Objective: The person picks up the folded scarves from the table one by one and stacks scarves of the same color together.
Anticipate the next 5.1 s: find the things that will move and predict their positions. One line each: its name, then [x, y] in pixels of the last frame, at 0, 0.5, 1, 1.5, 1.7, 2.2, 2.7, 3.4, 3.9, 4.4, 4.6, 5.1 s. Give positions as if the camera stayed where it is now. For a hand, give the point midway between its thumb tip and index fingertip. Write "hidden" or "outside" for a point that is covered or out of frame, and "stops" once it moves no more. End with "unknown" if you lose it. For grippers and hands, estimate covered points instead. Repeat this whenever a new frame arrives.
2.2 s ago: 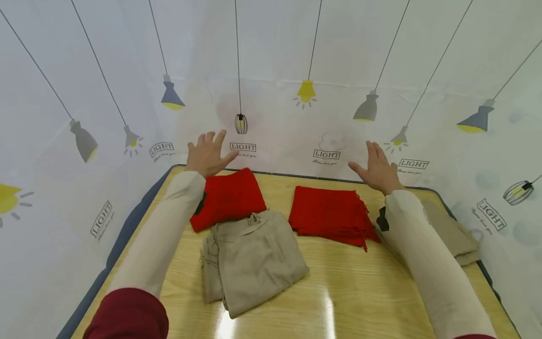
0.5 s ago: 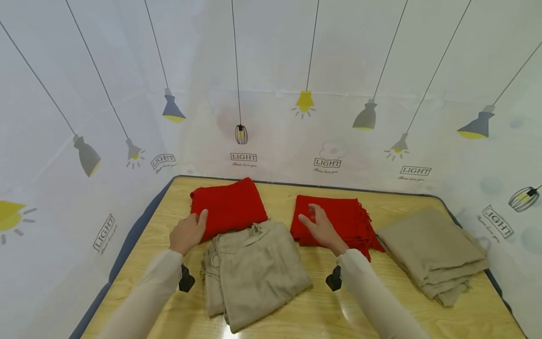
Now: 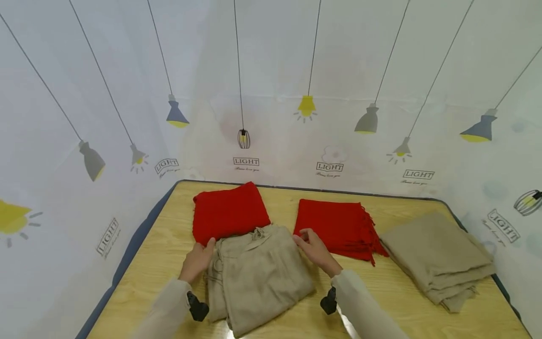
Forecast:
left hand: [213, 239] [219, 246] [225, 251] [226, 251] [226, 251] [228, 255] [228, 257] [235, 247] [233, 253] [227, 255] [225, 252] [231, 243]
right hand: [295, 230] [294, 240] [292, 247] [295, 247] [296, 247] [294, 248] [291, 250] [294, 257] [294, 271] [297, 279] [306, 281] [326, 274]

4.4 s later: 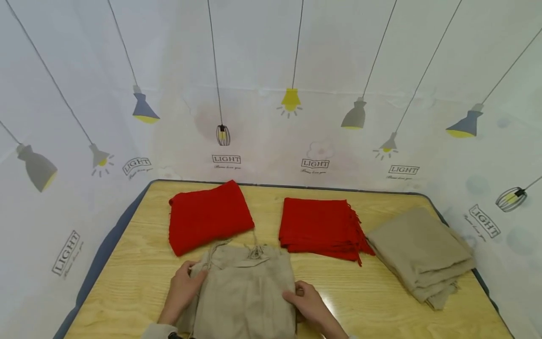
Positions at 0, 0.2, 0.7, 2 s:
left hand: [207, 262] [205, 260] [212, 251] [245, 256]
right hand: [283, 285] [292, 287] [313, 279] [357, 276]

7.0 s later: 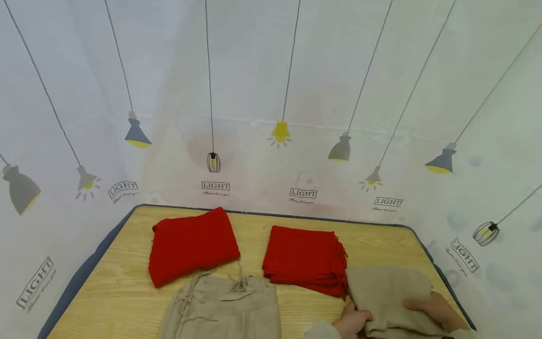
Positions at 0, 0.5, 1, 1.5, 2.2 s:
beige folded scarf: [393, 301] [401, 302] [378, 298] [350, 295] [310, 294]
right hand: [402, 292] [416, 287] [392, 281] [367, 277] [332, 273]

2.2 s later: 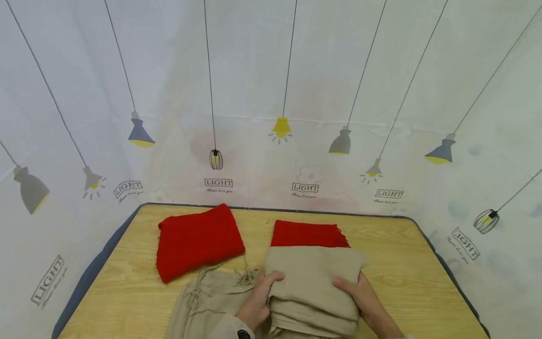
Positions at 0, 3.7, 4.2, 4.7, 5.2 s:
beige folded scarf: [314, 285] [211, 298] stops
right hand: [336, 265] [297, 307] [316, 294] [330, 279] [344, 258]

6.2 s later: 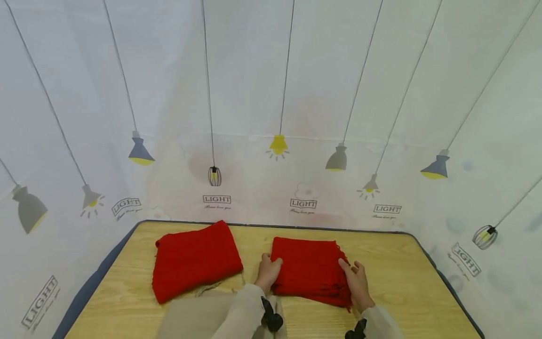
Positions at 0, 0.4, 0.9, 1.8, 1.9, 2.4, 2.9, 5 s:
red folded fringed scarf: [311, 269] [310, 270] [309, 270] [330, 278] [333, 282] [346, 303] [350, 314] [340, 322]
left hand: [275, 252] [277, 252] [277, 257] [297, 267] [300, 272] [313, 293] [319, 308] [306, 307]
right hand: [347, 255] [344, 256] [331, 262] [355, 266] [358, 269] [371, 288] [378, 307] unknown

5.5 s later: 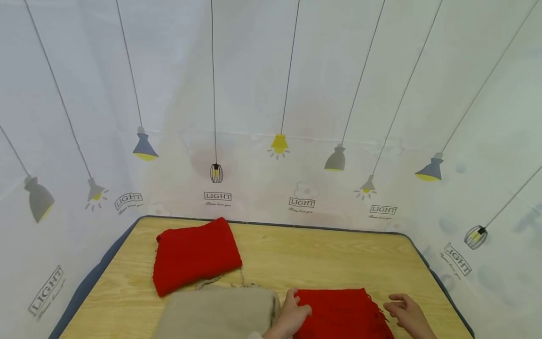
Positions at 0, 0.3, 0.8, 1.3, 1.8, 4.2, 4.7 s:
left hand: [302, 293] [293, 284] [276, 274] [248, 270] [220, 265] [156, 255] unknown
right hand: [381, 294] [366, 283] [345, 273] [322, 267] [304, 262] [249, 242] [230, 245]

